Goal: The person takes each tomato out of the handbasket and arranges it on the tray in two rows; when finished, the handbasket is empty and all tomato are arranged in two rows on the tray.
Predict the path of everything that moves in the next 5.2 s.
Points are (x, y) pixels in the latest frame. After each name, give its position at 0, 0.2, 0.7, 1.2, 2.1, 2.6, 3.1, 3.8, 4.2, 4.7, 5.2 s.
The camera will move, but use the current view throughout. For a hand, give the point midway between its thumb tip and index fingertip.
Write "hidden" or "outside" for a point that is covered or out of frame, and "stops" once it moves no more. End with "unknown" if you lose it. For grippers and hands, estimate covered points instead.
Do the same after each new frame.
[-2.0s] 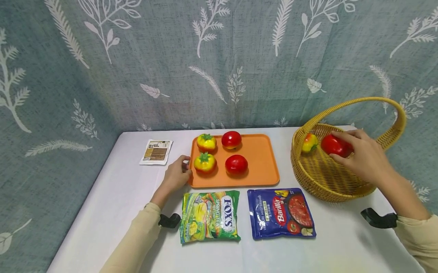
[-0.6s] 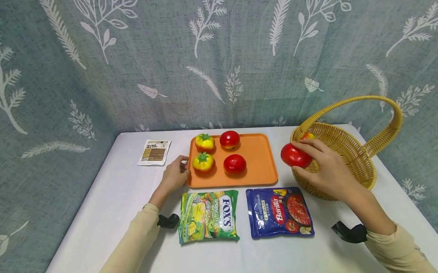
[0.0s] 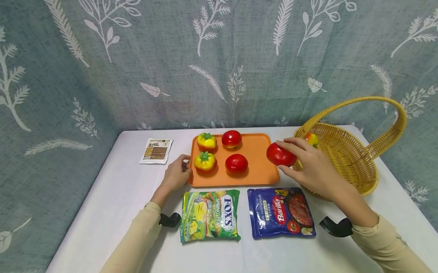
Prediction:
red tomato: (281, 154) (276, 151) (265, 146) (257, 142) (257, 138) (259, 137) stops
right hand: (273, 157) (267, 154) (256, 147) (247, 141) (247, 138) (249, 136) (249, 135) (255, 148) (258, 159) (273, 167) (286, 169)

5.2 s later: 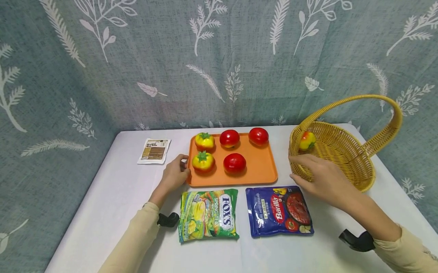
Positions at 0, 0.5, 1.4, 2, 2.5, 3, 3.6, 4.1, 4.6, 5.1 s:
right hand: (284, 167) (299, 160) (306, 142) (303, 133) (301, 134) (295, 136) (294, 138) (299, 145) (300, 144) (304, 143)

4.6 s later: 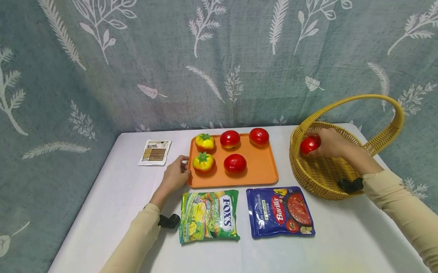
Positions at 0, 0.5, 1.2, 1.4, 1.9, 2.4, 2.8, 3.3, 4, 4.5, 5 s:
red tomato with yellow top: (311, 145) (315, 142) (322, 145) (323, 147) (325, 153) (324, 156) (320, 159) (305, 162) (281, 161) (270, 160) (263, 161)
right hand: (300, 145) (304, 143) (313, 145) (313, 147) (317, 152) (316, 156) (311, 159) (297, 162) (273, 161) (263, 160) (257, 160)

